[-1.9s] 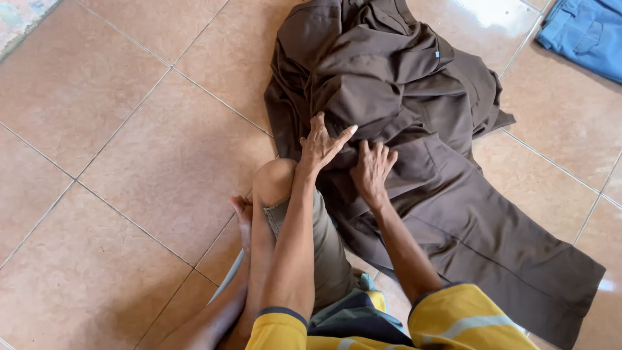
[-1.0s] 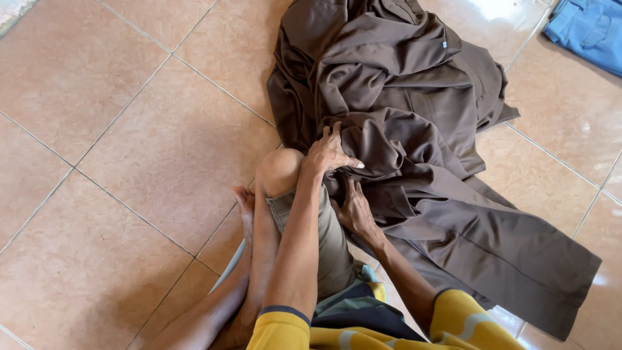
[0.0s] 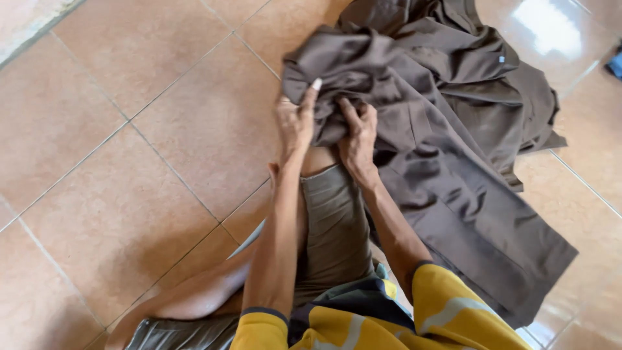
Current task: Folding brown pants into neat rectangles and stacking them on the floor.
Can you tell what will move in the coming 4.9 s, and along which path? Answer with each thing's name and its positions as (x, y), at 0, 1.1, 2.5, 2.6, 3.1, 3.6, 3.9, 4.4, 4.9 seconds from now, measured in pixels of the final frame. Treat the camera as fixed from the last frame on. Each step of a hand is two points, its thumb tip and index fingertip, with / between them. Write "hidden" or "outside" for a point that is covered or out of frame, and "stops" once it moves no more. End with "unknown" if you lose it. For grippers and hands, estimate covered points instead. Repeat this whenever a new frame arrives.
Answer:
brown pants: (408, 146) (258, 169) (196, 218) (167, 233) (202, 205) (197, 205) (189, 218) (205, 205) (193, 210)
left hand: (321, 75)/(312, 85) (170, 252)/(172, 250) (146, 246)/(144, 236) (96, 249)/(95, 235) (145, 210)/(108, 213) (174, 263)/(166, 253) (172, 283)/(143, 268) (204, 252)/(183, 249) (214, 243)/(199, 244)
right hand: (339, 121)/(337, 101) (272, 174)/(274, 121) (224, 225)/(228, 219) (207, 247)/(209, 247) (232, 231)/(240, 246) (216, 212)/(230, 196) (215, 190)/(236, 184) (258, 156)/(257, 147) (207, 197)/(217, 174)

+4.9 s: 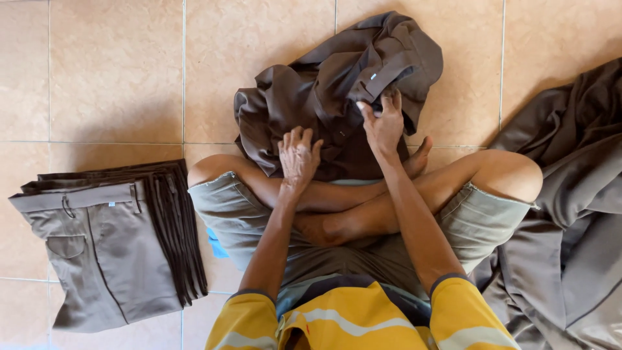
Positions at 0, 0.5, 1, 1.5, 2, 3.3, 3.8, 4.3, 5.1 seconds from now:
brown pants: (335, 102) (345, 102) (350, 100) (351, 103) (327, 105) (340, 81) (350, 79) (367, 75) (368, 85)
left hand: (322, 144)/(312, 132) (326, 155)/(320, 143) (369, 150)/(362, 117) (403, 134)/(407, 104) (263, 70)/(265, 72) (205, 118)/(212, 119) (239, 117)/(238, 119) (253, 113)/(255, 120) (278, 117)/(271, 116)
right hand: (358, 103)/(383, 92) (423, 92)/(432, 99) (410, 103)/(418, 94) (403, 118)/(405, 114) (317, 155)/(338, 139) (444, 129)/(440, 130) (432, 105)/(437, 104) (351, 94)/(379, 62) (349, 134)/(331, 95)

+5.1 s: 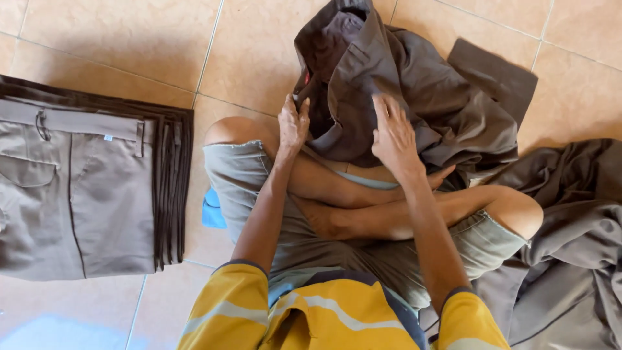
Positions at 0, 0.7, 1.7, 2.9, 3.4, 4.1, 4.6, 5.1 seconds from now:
brown pants: (403, 92) (397, 88) (384, 86) (382, 79) (390, 79) (386, 86) (382, 86) (378, 84)
left hand: (307, 99)/(297, 97) (300, 95)/(299, 98) (254, 82)/(261, 85) (220, 80)/(228, 76) (208, 75)/(218, 69) (206, 78)/(212, 72) (202, 79)/(212, 69) (204, 75)/(206, 74)
right hand: (379, 135)/(375, 93) (405, 93)/(409, 94) (378, 153)/(401, 103) (454, 135)/(466, 120) (470, 109)/(472, 92) (427, 128)/(424, 118) (414, 126)/(414, 119) (411, 121)/(413, 124)

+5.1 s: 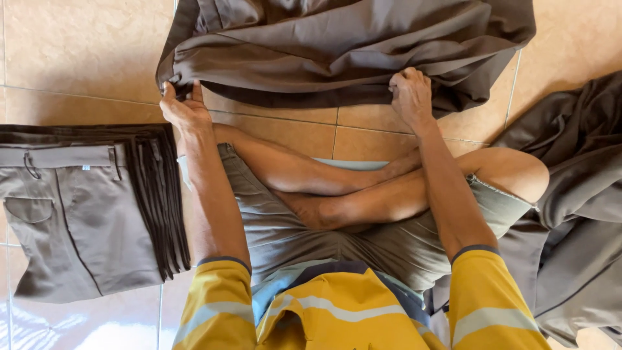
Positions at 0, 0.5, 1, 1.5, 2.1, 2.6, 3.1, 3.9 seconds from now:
brown pants: (345, 53) (350, 45) (346, 51) (347, 46) (361, 55) (382, 65) (312, 69) (315, 77)
left hand: (164, 82)/(168, 81) (169, 81)/(174, 79) (166, 77)/(174, 79) (174, 81)/(181, 79) (191, 75)/(156, 91) (371, 75)/(379, 62) (170, 55)/(173, 45) (182, 80)/(184, 72)
right hand: (391, 86)/(394, 88) (445, 75)/(446, 76) (418, 93)/(408, 82) (466, 69)/(460, 62) (449, 60)/(452, 69) (414, 76)/(416, 79) (370, 103)/(376, 100) (383, 118)/(383, 110)

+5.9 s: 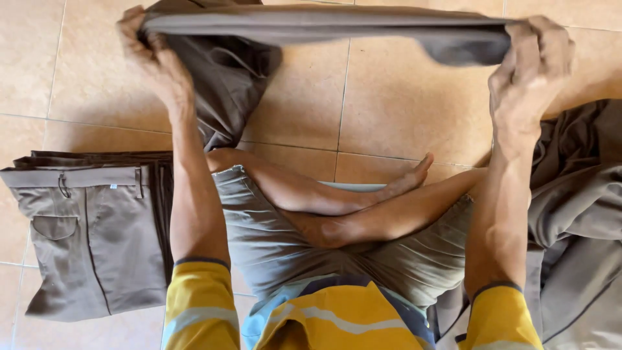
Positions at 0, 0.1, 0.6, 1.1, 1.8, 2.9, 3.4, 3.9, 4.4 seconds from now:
brown pants: (282, 34) (313, 39) (314, 92) (296, 84) (294, 83) (296, 84) (296, 83) (294, 85) (294, 87)
left hand: (159, 31)/(157, 20) (160, 65)/(153, 45) (267, 125)/(266, 114) (267, 137)/(258, 112) (263, 123)/(260, 113) (267, 130)/(262, 111) (273, 138)/(265, 111) (280, 140)/(279, 126) (283, 141)/(282, 132)
right hand: (517, 38)/(503, 26) (497, 74)/(485, 60) (384, 144)/(381, 128) (416, 122)/(425, 123) (389, 140)/(395, 116) (400, 121)/(404, 120) (401, 114)/(417, 105) (392, 122)/(393, 126) (396, 122)/(405, 118)

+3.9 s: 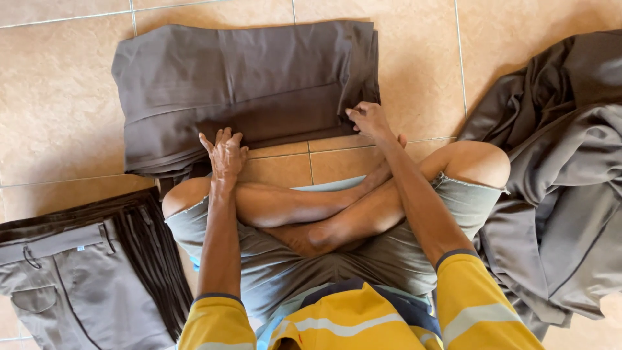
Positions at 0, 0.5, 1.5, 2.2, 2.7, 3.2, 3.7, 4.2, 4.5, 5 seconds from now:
brown pants: (245, 92) (245, 95) (247, 93) (246, 96) (252, 99) (255, 99) (229, 103) (235, 102) (282, 93) (289, 98)
left hand: (245, 150)/(241, 136) (247, 150)/(244, 142) (248, 139)/(249, 139) (249, 155)/(249, 146) (259, 146)/(249, 142) (261, 147)/(246, 126) (262, 148)/(257, 124) (265, 147)/(257, 124) (275, 149)/(263, 124) (278, 160)/(271, 137)
right hand: (350, 110)/(353, 114) (353, 110)/(362, 104) (376, 101)/(381, 101) (373, 98)/(387, 99) (382, 101)/(388, 101) (378, 99)/(387, 95) (329, 82)/(331, 77) (348, 94)/(360, 89) (426, 84)/(441, 75) (413, 101)/(418, 92)

